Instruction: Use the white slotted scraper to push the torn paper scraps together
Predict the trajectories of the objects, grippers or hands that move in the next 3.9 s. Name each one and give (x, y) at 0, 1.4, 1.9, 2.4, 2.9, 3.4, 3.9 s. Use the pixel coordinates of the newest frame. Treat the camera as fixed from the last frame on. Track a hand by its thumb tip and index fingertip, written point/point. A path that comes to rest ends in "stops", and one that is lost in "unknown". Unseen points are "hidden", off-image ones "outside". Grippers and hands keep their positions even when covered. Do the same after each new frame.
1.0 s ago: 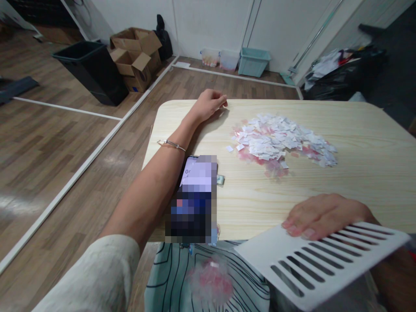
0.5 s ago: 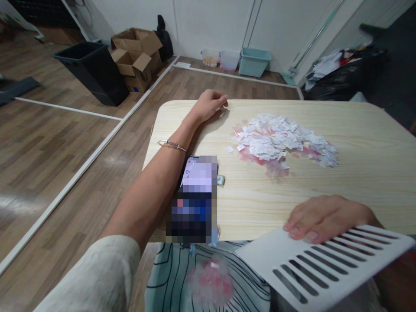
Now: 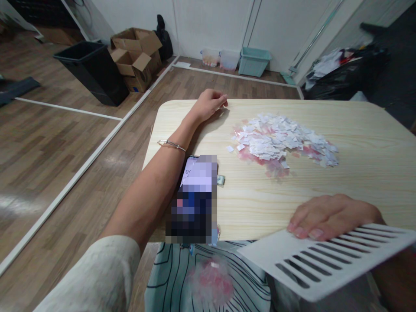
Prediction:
white slotted scraper: (323, 257) (324, 193) (324, 199) (304, 230) (305, 234) (315, 232) (316, 238)
right hand: (365, 250)/(310, 238) (319, 196)/(313, 192) (311, 202)/(301, 200) (314, 231)/(293, 218) (320, 236)/(295, 220) (334, 234)/(302, 219) (357, 251)/(303, 223)

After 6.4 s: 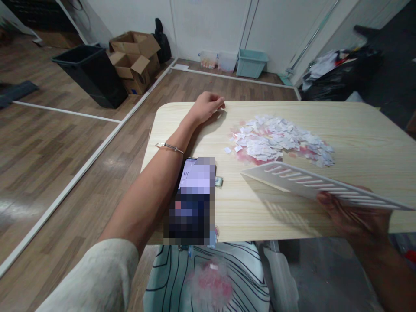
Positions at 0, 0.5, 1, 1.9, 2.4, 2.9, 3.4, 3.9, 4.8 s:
white slotted scraper: (317, 185) (311, 186) (316, 185) (318, 186) (328, 177) (321, 185) (321, 191) (308, 205) (314, 224)
right hand: (309, 191)/(315, 192) (300, 194)/(299, 189) (305, 188)/(305, 188) (311, 194)/(307, 192) (320, 180)/(329, 184) (308, 190)/(314, 193) (307, 193)/(303, 191) (310, 209)/(292, 200) (341, 225)/(298, 216)

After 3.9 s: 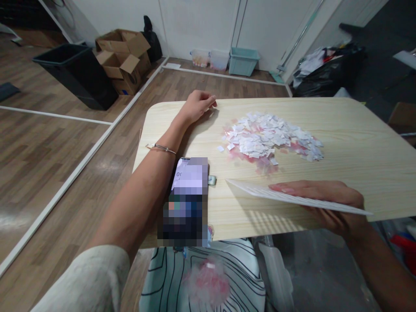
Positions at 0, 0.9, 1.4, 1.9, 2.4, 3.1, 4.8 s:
white slotted scraper: (296, 199) (300, 217) (303, 187) (287, 199) (285, 203) (282, 209) (284, 197)
right hand: (298, 203)/(281, 194) (325, 217)/(286, 210) (297, 192)/(295, 188) (288, 203)/(288, 201) (287, 206)/(289, 208) (287, 213)/(293, 209) (287, 205)/(287, 202)

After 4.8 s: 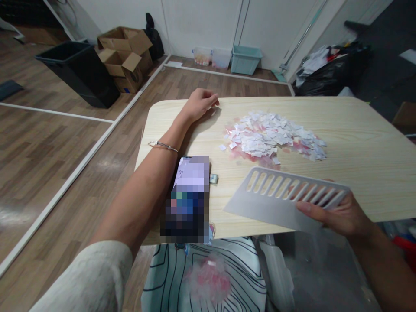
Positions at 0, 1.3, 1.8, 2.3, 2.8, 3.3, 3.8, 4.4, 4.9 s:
white slotted scraper: (287, 196) (288, 210) (301, 191) (313, 172) (299, 168) (314, 173) (312, 172) (294, 175) (320, 170)
right hand: (290, 203)/(290, 201) (291, 213)/(294, 213) unknown

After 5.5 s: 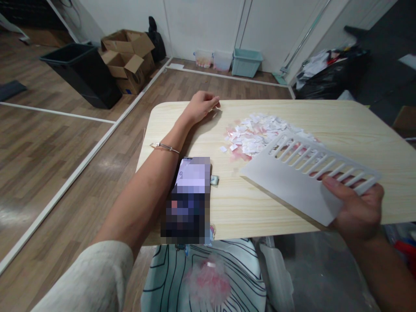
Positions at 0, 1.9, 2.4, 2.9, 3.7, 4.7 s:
white slotted scraper: (309, 176) (316, 204) (299, 212) (308, 222) (299, 218) (308, 237)
right hand: (314, 176)/(319, 171) (330, 213)/(308, 199) (337, 231)/(298, 208) (348, 232)/(305, 212) (340, 236)/(295, 212) (370, 242)/(308, 223)

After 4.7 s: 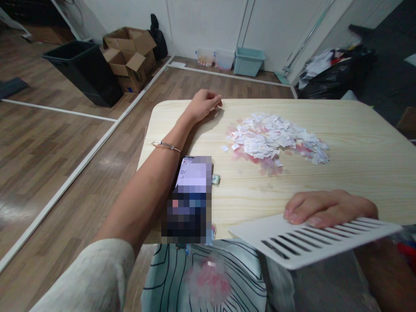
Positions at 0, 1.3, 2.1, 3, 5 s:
white slotted scraper: (312, 238) (300, 236) (300, 241) (307, 265) (289, 207)
right hand: (377, 245)/(312, 225) (315, 241)/(295, 226) (313, 239)/(295, 229) (323, 260)/(300, 247) (292, 209)/(292, 208)

